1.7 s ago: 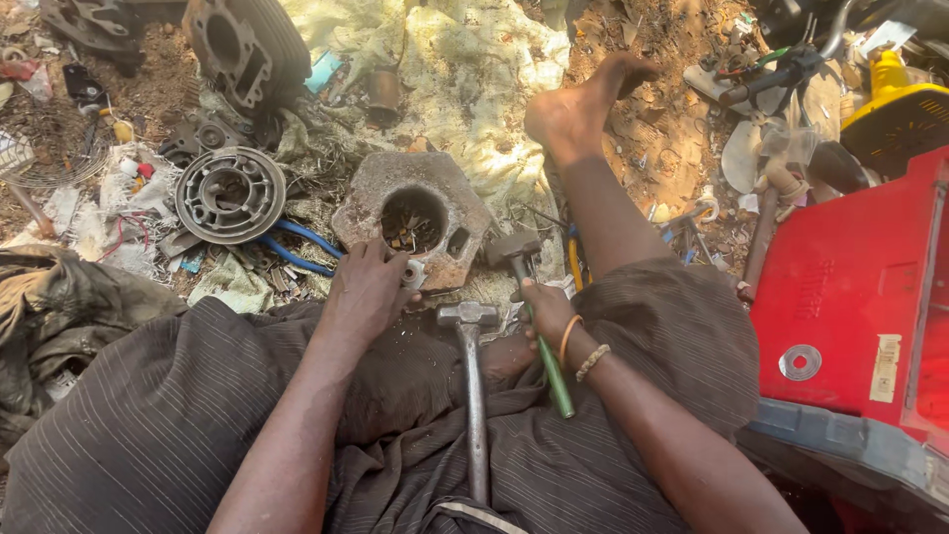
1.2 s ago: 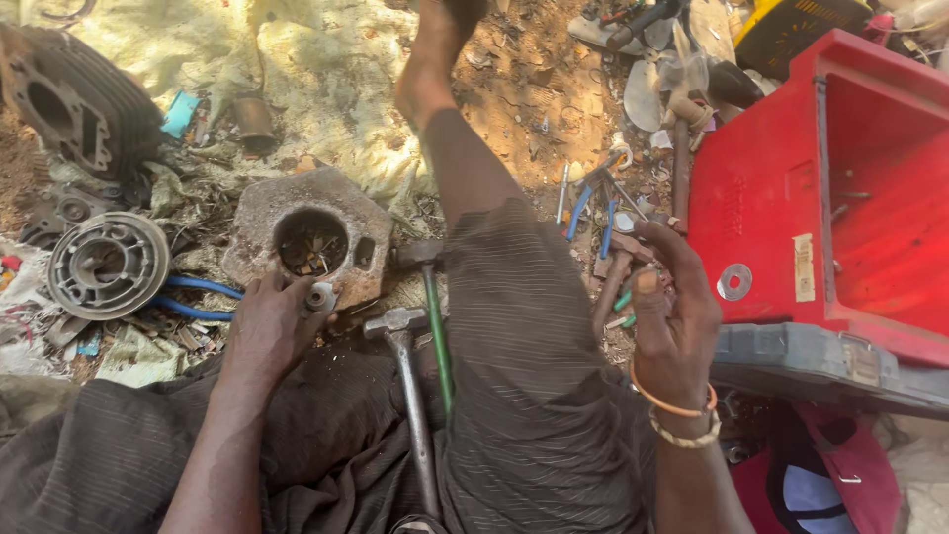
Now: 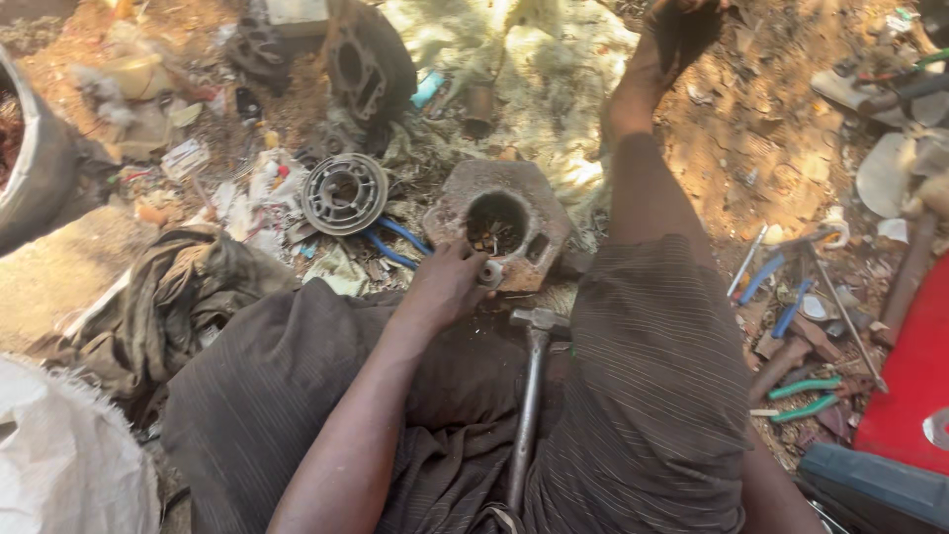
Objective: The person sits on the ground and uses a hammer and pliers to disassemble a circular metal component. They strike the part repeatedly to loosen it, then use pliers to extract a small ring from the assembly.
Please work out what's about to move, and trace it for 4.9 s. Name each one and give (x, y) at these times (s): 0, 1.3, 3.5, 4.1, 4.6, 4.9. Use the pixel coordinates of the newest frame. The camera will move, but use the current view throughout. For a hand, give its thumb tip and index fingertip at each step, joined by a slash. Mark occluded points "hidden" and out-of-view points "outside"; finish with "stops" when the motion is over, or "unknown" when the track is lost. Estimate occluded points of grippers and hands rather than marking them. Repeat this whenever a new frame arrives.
green-handled screwdriver: hidden hidden hidden (601, 301) (614, 325) (645, 308)
left hand: (488, 296)/(482, 263) (186, 405)/(203, 372) (464, 273)/(463, 240) (374, 279)/(371, 247) (374, 285)/(367, 253) (413, 266)/(406, 251)
right hand: (646, 306)/(652, 293) (750, 367)/(751, 370) outside (600, 366)/(602, 315) (634, 342)/(640, 328) (611, 346)/(617, 340)

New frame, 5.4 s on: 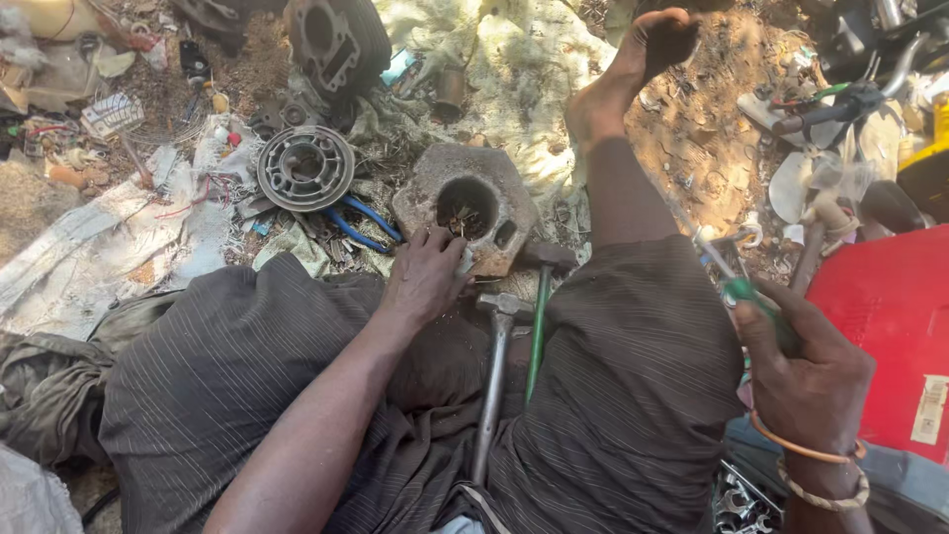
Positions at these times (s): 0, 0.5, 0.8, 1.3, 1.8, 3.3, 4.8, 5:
green-handled screwdriver: (733, 282) (530, 261) (525, 266) (512, 269) (525, 291) (486, 256) (512, 285) (511, 271)
left hand: (466, 279)/(458, 245) (457, 276)/(474, 251) (451, 276)/(477, 257) (448, 272)/(465, 244) (447, 271)/(450, 265) (454, 274)/(452, 257) (461, 269)/(466, 246) (463, 269)/(468, 247)
right hand: (749, 312)/(760, 294) (539, 267)/(544, 258) (536, 273)/(540, 263) (529, 289)/(520, 268) (518, 293)/(530, 286) (493, 264)/(515, 239) (480, 274)/(493, 253) (485, 272)/(506, 235)

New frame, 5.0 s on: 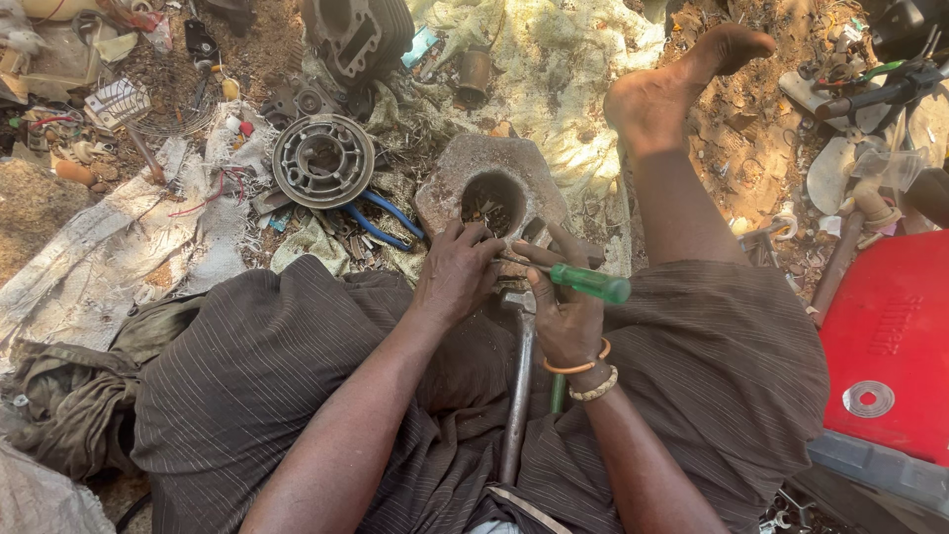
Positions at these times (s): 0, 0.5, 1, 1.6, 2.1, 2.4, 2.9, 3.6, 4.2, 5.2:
small round silver metal part: hidden hidden (519, 257) (527, 253) (530, 256) (533, 254) (538, 267) (511, 265) (482, 255) (482, 255)
green-handled screwdriver: (555, 274) (576, 271) (532, 243) (548, 250) (550, 251) (554, 249) (553, 252) (523, 252) (610, 219) hidden
left hand: (495, 268)/(500, 245) (496, 260)/(500, 247) (515, 253)/(519, 243) (522, 240)/(522, 242) (524, 240)/(523, 244) (528, 242)/(524, 241) (274, 279)/(261, 260) (303, 273)/(281, 242) (441, 243)/(443, 215) (358, 228)/(343, 219)
right hand: (527, 276)/(549, 237) (545, 264)/(550, 247) (530, 262)/(524, 256) (525, 269)/(525, 252) (526, 271)/(529, 252) (527, 270)/(533, 249) (555, 272)/(536, 257) (500, 277)/(527, 247) (605, 237)/(618, 214) (798, 344)/(789, 329)

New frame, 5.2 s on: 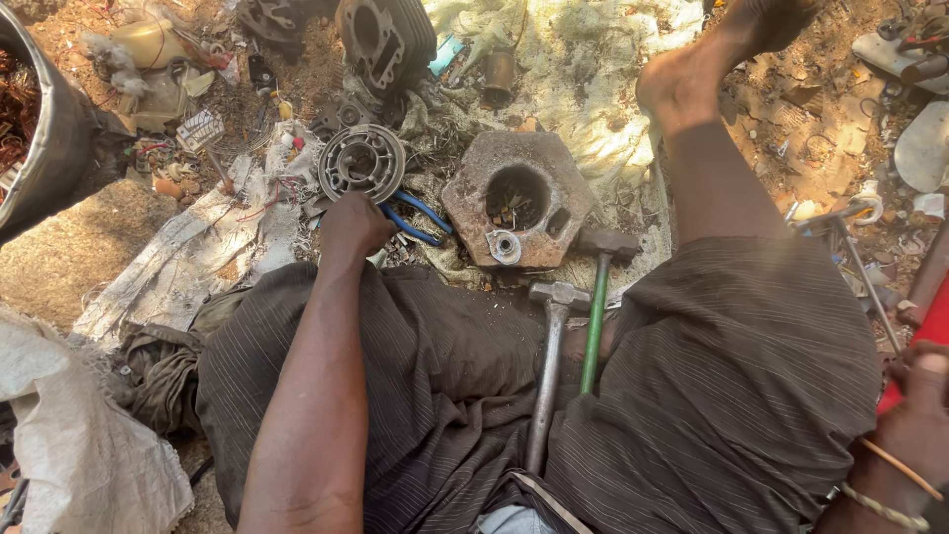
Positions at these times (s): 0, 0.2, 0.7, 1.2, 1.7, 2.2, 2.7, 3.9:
left hand: (389, 230)/(377, 222) (456, 227)/(449, 218) (115, 143)/(108, 135) (78, 165)/(80, 160) (92, 169)/(84, 157) (105, 168)/(100, 157) (95, 165)/(95, 157) (95, 152)/(97, 146)
right hand: (847, 325)/(838, 309) (796, 299)/(763, 281) (425, 273)/(429, 263) (409, 249)/(415, 242) (413, 246)/(410, 238) (420, 271)/(416, 262) (439, 265)/(442, 261) (425, 274)/(426, 275)

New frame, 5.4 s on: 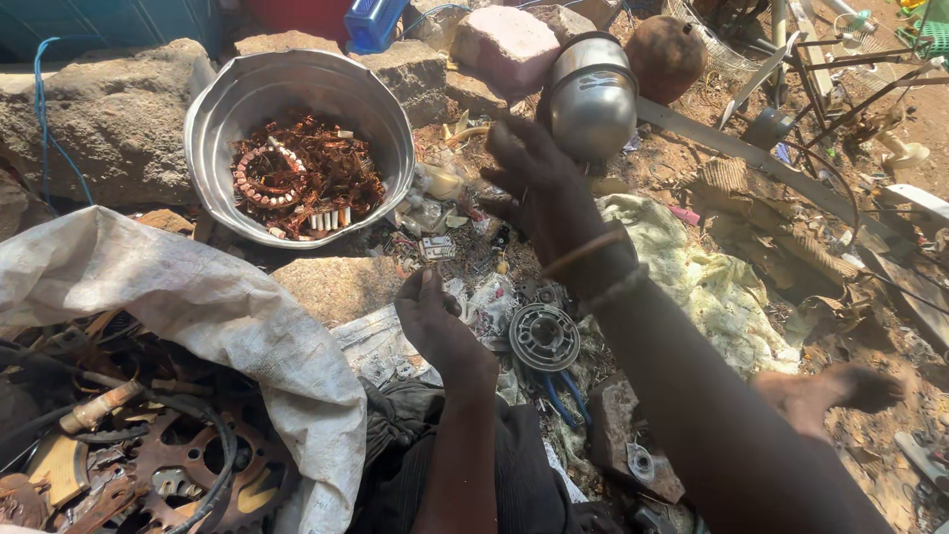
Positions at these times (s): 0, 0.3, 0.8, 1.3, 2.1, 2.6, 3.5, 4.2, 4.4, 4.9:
thick steel punch: hidden hidden hidden hidden hidden hidden hidden (505, 280) (580, 309) (672, 386)
left hand: (431, 275)/(432, 272) (417, 270)/(422, 269) (521, 284)/(526, 301) (541, 381)/(532, 372) (498, 476)/(489, 469) (481, 322)/(484, 302) (497, 337)/(493, 322) (528, 284)/(505, 272) (571, 285)/(563, 281) (685, 400)/(688, 384)
right hand: (508, 145)/(498, 128) (642, 471)/(629, 461) (689, 490)/(701, 460) (619, 470)/(610, 445) (730, 500)/(743, 480) (614, 482)/(635, 447) (614, 472)/(640, 441) (650, 456)/(653, 448) (626, 473)/(649, 452) (625, 469)/(657, 445)

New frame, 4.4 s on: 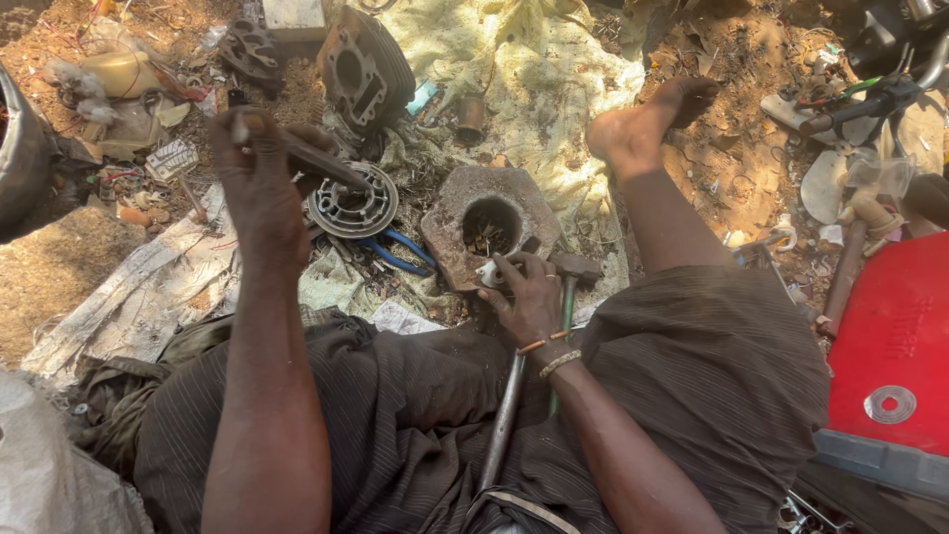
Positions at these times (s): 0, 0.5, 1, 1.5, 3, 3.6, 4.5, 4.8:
steel-handled hammer: (509, 395) (509, 395) (509, 395) (509, 395) (509, 395) (509, 395) (570, 396) (856, 357)
small round silver metal part: (489, 273) (482, 272) (491, 270) (491, 270) (527, 256) hidden hidden hidden
thick steel punch: (304, 154) (463, 195) (498, 232) (504, 237) (524, 226) (552, 233) stops
left hand: (258, 128)/(264, 124) (477, 205)/(484, 182) (518, 241)/(519, 223) (515, 254)/(512, 233) (537, 238)/(538, 229) (555, 241)/(546, 226) (552, 239)/(544, 235) (553, 240)/(541, 241)
right hand: (481, 295)/(500, 262) (476, 292)/(503, 253) (555, 334)/(594, 298) (500, 380)/(538, 355) (514, 271)/(532, 248) (524, 279)/(557, 259) (565, 362)/(562, 345) (833, 345)/(923, 310)

